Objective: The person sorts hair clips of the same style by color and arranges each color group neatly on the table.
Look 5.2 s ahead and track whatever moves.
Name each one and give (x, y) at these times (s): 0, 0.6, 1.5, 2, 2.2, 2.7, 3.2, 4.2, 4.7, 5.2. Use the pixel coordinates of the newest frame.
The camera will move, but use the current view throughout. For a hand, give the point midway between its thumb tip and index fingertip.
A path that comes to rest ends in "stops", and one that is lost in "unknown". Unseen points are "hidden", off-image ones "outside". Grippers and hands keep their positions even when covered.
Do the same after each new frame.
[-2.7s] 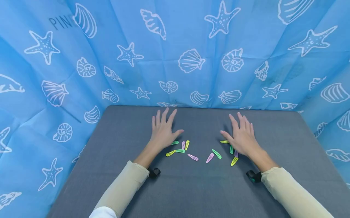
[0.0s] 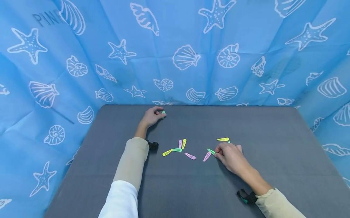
green hair clip: (212, 151) (213, 150) (186, 129) (173, 118) (171, 117) stops
green hair clip: (177, 150) (177, 150) (177, 150) (177, 150) (177, 150) (177, 150) (177, 150) (176, 152) (184, 149) (190, 141)
right hand: (219, 155) (220, 151) (189, 125) (176, 115) (174, 114) (176, 108) (183, 125) (180, 152) (189, 150) (192, 138)

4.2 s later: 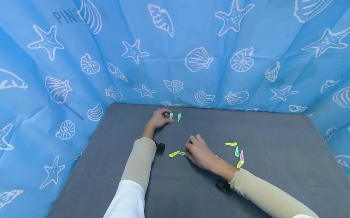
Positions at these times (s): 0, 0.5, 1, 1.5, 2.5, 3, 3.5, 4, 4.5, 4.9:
green hair clip: (183, 153) (192, 151) (198, 144) (188, 122) (186, 117) stops
green hair clip: (237, 151) (237, 151) (237, 151) (237, 151) (237, 151) (237, 151) (237, 151) (237, 151) (236, 149) (229, 147)
right hand: (188, 154) (197, 152) (200, 140) (191, 119) (194, 113) (211, 129) (232, 141) (242, 150) (239, 152) (235, 144)

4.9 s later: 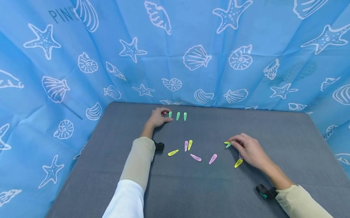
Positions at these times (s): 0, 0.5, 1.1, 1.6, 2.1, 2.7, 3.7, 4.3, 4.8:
green hair clip: (228, 145) (211, 130) (195, 117) stops
left hand: (175, 115) (175, 115) (175, 115) (175, 114) (174, 108) (181, 117) (190, 142) (191, 146) (188, 144)
right hand: (233, 142) (216, 127) (198, 113) (196, 111) (202, 111) (210, 126) (216, 158) stops

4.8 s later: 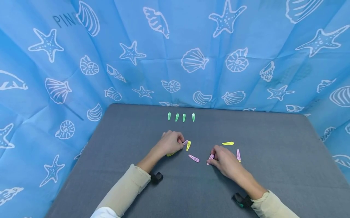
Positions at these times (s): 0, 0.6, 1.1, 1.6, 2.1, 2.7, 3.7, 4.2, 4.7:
pink hair clip: (185, 142) (179, 131) (166, 127) stops
pink hair clip: (211, 159) (211, 159) (211, 159) (211, 158) (209, 158) (195, 149) (175, 128) stops
left hand: (186, 144) (181, 133) (168, 128) (169, 128) (172, 129) stops
right hand: (213, 159) (213, 159) (213, 159) (213, 159) (212, 157) (197, 145) (178, 125) (180, 128) (188, 146)

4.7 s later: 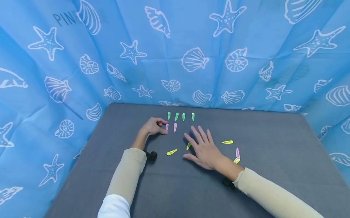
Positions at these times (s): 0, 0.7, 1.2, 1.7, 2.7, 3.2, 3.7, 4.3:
pink hair clip: (193, 157) (193, 157) (192, 154) (186, 132) (183, 129) (185, 126) (186, 126) (183, 127)
right hand: (188, 145) (195, 156) (192, 153) (189, 129) (187, 127) (191, 130) (189, 130) (187, 127)

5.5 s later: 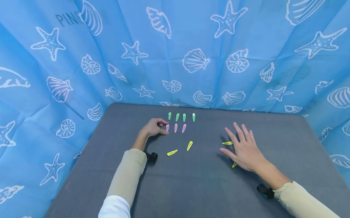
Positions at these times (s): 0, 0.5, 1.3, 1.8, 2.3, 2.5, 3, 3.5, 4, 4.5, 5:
pink hair clip: (238, 152) (238, 152) (239, 155) (236, 148) (211, 141) (202, 134) (193, 129) stops
left hand: (172, 129) (172, 128) (172, 128) (172, 128) (172, 128) (172, 128) (172, 127) (172, 127) (167, 120) (173, 128) (177, 143)
right hand: (227, 139) (239, 147) (244, 156) (237, 147) (214, 138) (206, 132) (197, 126) (196, 125) (199, 119) (197, 131) (191, 142)

